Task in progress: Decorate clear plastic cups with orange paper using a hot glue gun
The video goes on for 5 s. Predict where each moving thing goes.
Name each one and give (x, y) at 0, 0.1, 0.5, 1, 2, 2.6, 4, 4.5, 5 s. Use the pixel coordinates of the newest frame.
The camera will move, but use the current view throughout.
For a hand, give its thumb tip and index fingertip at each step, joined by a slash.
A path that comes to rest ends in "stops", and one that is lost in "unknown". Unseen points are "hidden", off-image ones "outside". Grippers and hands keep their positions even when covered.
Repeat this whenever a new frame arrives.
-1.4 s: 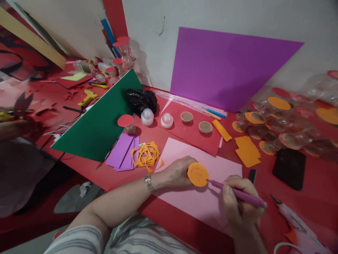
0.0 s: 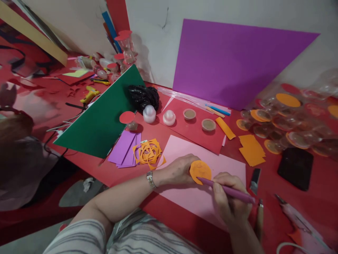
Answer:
purple pen: (227, 190) (231, 191) (232, 193) (225, 185) (240, 187) (225, 182) (225, 183) (234, 185) (240, 189)
right hand: (214, 183)/(215, 186) (216, 183)/(217, 186) (216, 183)/(217, 188) (215, 180)/(214, 180) (225, 173)/(227, 173) (212, 174)/(211, 173) (211, 174)/(210, 174) (219, 175)/(218, 178) (224, 177)/(223, 181)

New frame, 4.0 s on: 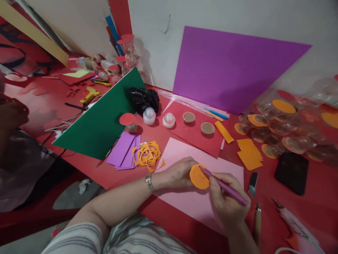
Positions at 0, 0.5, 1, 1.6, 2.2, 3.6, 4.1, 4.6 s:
purple pen: (224, 186) (233, 189) (238, 193) (229, 191) (238, 176) (249, 194) (244, 193) (238, 190)
left hand: (205, 192)/(203, 177) (202, 190)/(204, 175) (205, 188)/(202, 173) (206, 186)/(201, 172) (206, 184)/(208, 169) (202, 184)/(204, 166) (204, 183)/(203, 169) (206, 184)/(202, 170)
right hand: (210, 177)/(209, 177) (218, 178)/(216, 181) (223, 181)/(222, 184) (215, 181)/(213, 184) (227, 169)/(228, 161) (231, 185)/(228, 177) (227, 185)/(226, 187) (223, 179)/(220, 186)

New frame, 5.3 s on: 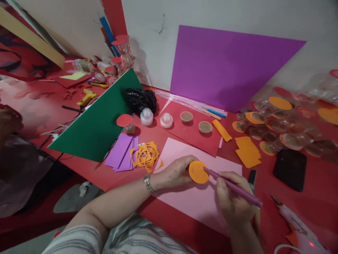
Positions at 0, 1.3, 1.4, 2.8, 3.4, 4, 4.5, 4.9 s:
purple pen: (233, 187) (218, 187) (218, 188) (223, 182) (226, 189) (228, 190) (232, 183) (222, 185)
right hand: (218, 177)/(215, 177) (205, 181)/(202, 178) (204, 182)/(201, 180) (210, 174)/(208, 172) (211, 180)/(209, 184) (212, 181)/(211, 185) (218, 175)/(216, 175) (209, 178)/(207, 177)

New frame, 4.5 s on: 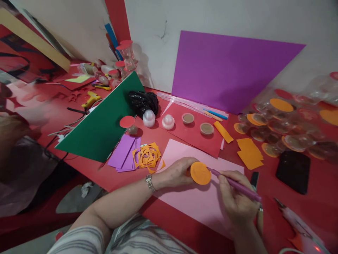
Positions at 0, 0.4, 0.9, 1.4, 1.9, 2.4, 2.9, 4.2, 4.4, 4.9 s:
purple pen: (234, 184) (224, 185) (229, 189) (241, 189) (236, 184) (236, 184) (217, 179) (212, 177) (213, 179) (212, 180)
left hand: (203, 184)/(202, 170) (205, 186)/(203, 173) (206, 187)/(202, 173) (203, 191)/(204, 167) (183, 153)/(184, 140) (191, 157)/(182, 152) (187, 148)/(181, 150) (194, 161)/(190, 160) (195, 165)/(192, 164) (196, 171)/(193, 169)
right hand: (220, 176)/(218, 176) (211, 179)/(209, 178) (212, 181)/(211, 183) (223, 179)/(223, 178) (235, 183)/(225, 172) (231, 181)/(229, 176) (220, 182)/(217, 179) (213, 178)/(210, 171) (211, 180)/(208, 173) (215, 182)/(209, 179)

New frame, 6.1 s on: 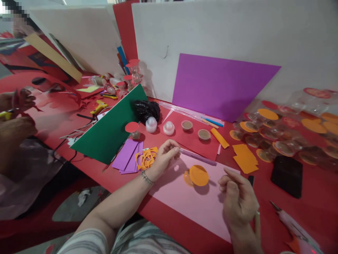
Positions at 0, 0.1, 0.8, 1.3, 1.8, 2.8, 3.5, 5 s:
clear plastic cup hourglass with orange paper ends: (197, 176) (197, 176) (197, 176) (197, 176) (197, 176) (197, 176) (197, 176) (211, 171)
purple pen: (198, 157) (198, 157) (194, 160) (194, 153) (191, 140) (215, 116) (213, 118) (213, 118)
left hand: (182, 147)/(176, 150) (183, 148)/(178, 150) (181, 144)/(175, 149) (179, 144)/(180, 147) (179, 140)/(178, 142) (214, 108)/(210, 106) (182, 180)/(190, 160) (209, 181)/(205, 154)
right hand: (227, 181)/(223, 171) (225, 180)/(221, 171) (218, 176)/(213, 171) (214, 175)/(211, 171) (219, 173)/(214, 170) (211, 178)/(205, 172) (219, 171)/(219, 164) (202, 175)/(211, 166)

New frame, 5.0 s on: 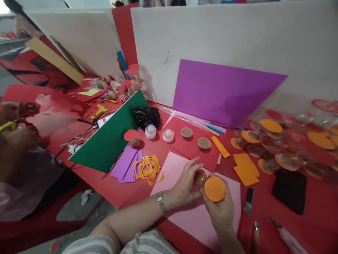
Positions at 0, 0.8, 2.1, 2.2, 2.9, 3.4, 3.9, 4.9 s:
clear plastic cup hourglass with orange paper ends: (210, 186) (213, 189) (214, 194) (214, 195) (216, 194) (213, 193) (197, 173) (201, 180)
left hand: (208, 194)/(204, 167) (213, 199)/(206, 172) (211, 204)/(210, 182) (211, 206)/(211, 182) (210, 202)/(210, 186) (214, 208)/(208, 188) (204, 183)/(199, 173) (205, 189)/(201, 177)
right hand: (201, 187)/(211, 178) (201, 190)/(211, 179) (203, 193)/(212, 184) (203, 194)/(211, 184) (202, 191)/(213, 184) (201, 194)/(210, 184) (204, 193)/(214, 184) (204, 199)/(209, 223)

